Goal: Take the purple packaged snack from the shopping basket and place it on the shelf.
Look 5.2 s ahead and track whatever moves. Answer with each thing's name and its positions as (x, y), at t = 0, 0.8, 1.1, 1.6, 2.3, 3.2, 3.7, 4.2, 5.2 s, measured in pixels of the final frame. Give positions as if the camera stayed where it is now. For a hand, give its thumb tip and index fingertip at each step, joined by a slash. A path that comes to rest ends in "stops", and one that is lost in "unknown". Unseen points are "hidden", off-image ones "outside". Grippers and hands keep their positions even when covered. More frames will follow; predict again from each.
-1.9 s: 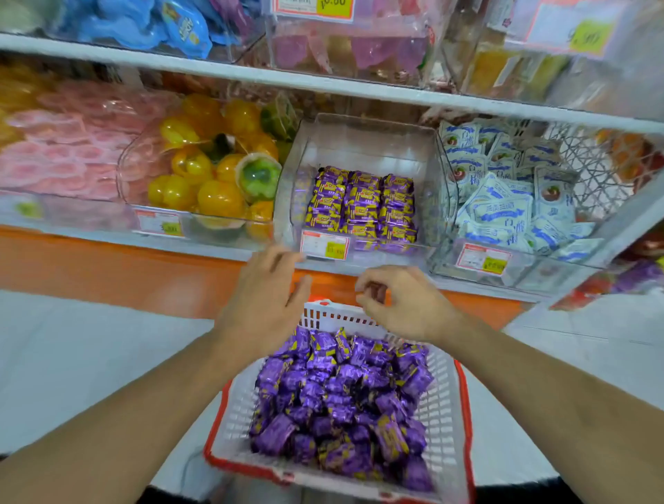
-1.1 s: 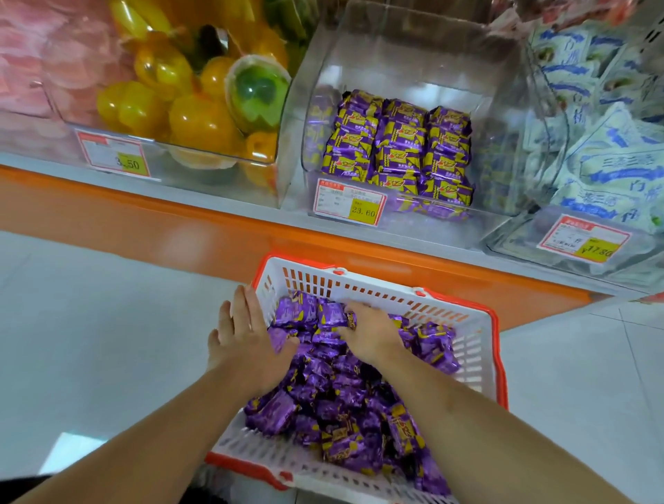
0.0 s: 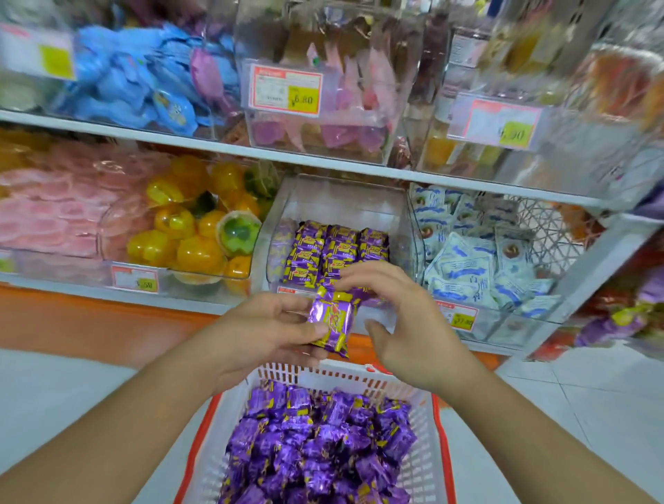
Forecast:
purple and yellow snack packet: (332, 319) (350, 317) (358, 266) (342, 298) (345, 307) (342, 308) stops
left hand: (326, 330)/(330, 321) (342, 310)/(338, 306) (297, 242)/(295, 219) (292, 239)/(278, 208) (292, 242)/(279, 209) (293, 242)/(280, 210) (294, 243)/(279, 210) (267, 293)/(259, 280) (273, 417)/(245, 379)
right hand: (384, 328)/(341, 292) (353, 314)/(351, 298) (364, 267)/(363, 252) (342, 295)/(336, 289) (345, 291)/(333, 289) (333, 297)/(324, 279) (334, 297)/(333, 278) (343, 327)/(340, 328) (315, 421)/(298, 403)

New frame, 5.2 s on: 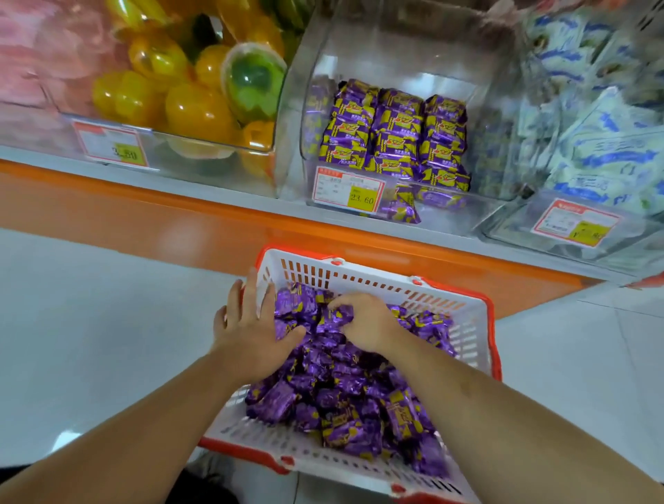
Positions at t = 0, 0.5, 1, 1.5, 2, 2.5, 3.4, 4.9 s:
purple and yellow snack packet: (340, 315) (420, 281) (431, 219) (446, 229) (477, 149) (452, 204) (457, 203) (442, 214)
left hand: (303, 325)/(270, 282) (406, 231)/(387, 260) (416, 239)/(412, 213) (434, 220)/(449, 180) (475, 144)/(474, 131) (447, 195)/(447, 185) (452, 188)/(455, 185) (446, 204)/(465, 183)
right hand: (348, 329)/(329, 310) (412, 303)/(418, 272) (449, 229)/(453, 186) (467, 194)/(450, 196) (544, 127)/(555, 78) (531, 133)/(546, 84) stops

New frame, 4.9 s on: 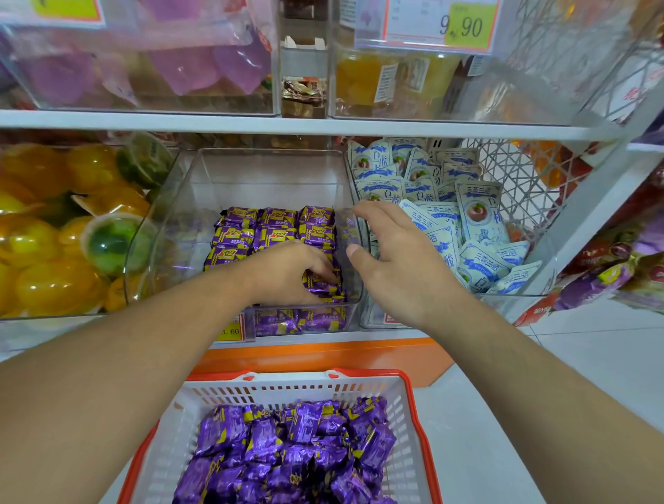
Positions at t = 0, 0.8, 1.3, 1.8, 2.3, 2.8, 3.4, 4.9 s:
purple and yellow snack packet: outside outside outside outside outside (276, 420) (250, 306) (233, 213)
left hand: (325, 304)/(339, 280) (252, 349)/(263, 357) (198, 455)/(168, 413) (212, 456)/(175, 422) (225, 433)/(208, 448) (256, 430)/(268, 402) (221, 299)/(219, 291) (178, 292)/(179, 238)
right hand: (353, 243)/(355, 206) (328, 313)/(325, 288) (314, 483)/(319, 470) outside (271, 478)/(285, 475) (248, 347)/(258, 362) (259, 335)/(257, 278) (247, 230)/(239, 211)

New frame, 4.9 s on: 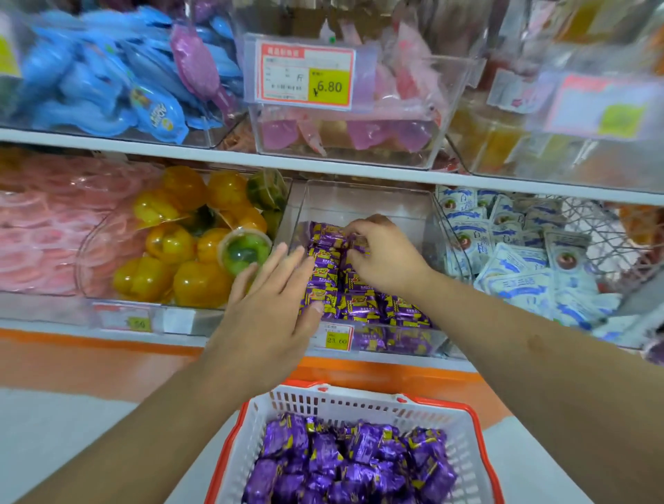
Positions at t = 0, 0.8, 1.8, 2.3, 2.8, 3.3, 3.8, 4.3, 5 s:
purple and yellow snack packet: hidden (362, 470) (353, 426) (374, 368) (371, 296) (365, 239) stops
left hand: (318, 298)/(313, 254) (277, 462)/(240, 419) (338, 391)/(319, 423) (369, 403)/(371, 346) (381, 315)/(383, 268) (366, 247)/(366, 223) (372, 245)/(369, 230) (385, 261)/(379, 241) (263, 449)/(239, 405)
right hand: (352, 253)/(344, 236) (357, 482)/(363, 453) (364, 451)/(353, 421) (402, 395)/(384, 350) (425, 314)/(415, 258) (429, 277)/(436, 233) (430, 276)/(434, 233) (439, 286)/(441, 248) (322, 463)/(323, 434)

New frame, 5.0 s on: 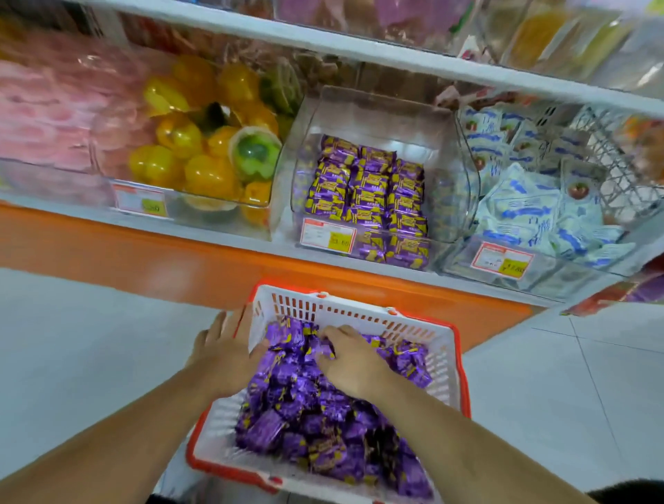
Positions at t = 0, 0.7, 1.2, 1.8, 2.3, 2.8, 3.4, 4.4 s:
purple and yellow snack packet: (324, 347) (319, 353) (378, 297) (373, 235) (386, 255) (393, 184) (408, 165) (414, 160)
left hand: (265, 337)/(245, 300) (278, 345)/(250, 304) (345, 252)/(336, 274) (387, 251)/(388, 237) (399, 276)/(410, 221) (409, 190)/(404, 155) (414, 171)/(411, 147) (421, 171)/(421, 147)
right hand: (317, 352)/(320, 332) (309, 359)/(305, 350) (387, 267)/(371, 276) (408, 247)/(412, 224) (424, 230)/(421, 237) (453, 182)/(474, 140) (455, 185)/(473, 135) (448, 192)/(469, 139)

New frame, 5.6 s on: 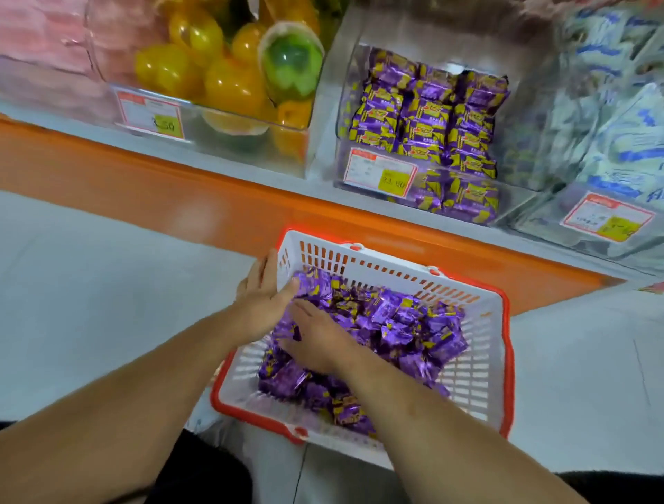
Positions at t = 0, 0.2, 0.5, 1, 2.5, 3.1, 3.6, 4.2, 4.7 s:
purple and yellow snack packet: hidden hidden (295, 325) (416, 266) (396, 76) (383, 79) (392, 74) (387, 84) (387, 84)
left hand: (295, 279)/(274, 249) (291, 269)/(274, 246) (294, 269)/(275, 244) (371, 231)/(371, 246) (388, 78)/outside (388, 93)/outside (391, 87)/outside (333, 263)/(319, 232) (305, 288)/(276, 250)
right hand: (283, 340)/(289, 303) (273, 341)/(287, 303) (295, 348)/(293, 324) (408, 293)/(407, 255) (406, 96)/(414, 72) (380, 86)/(381, 52) (394, 82)/(412, 25) (395, 291)/(397, 305) (314, 288)/(320, 263)

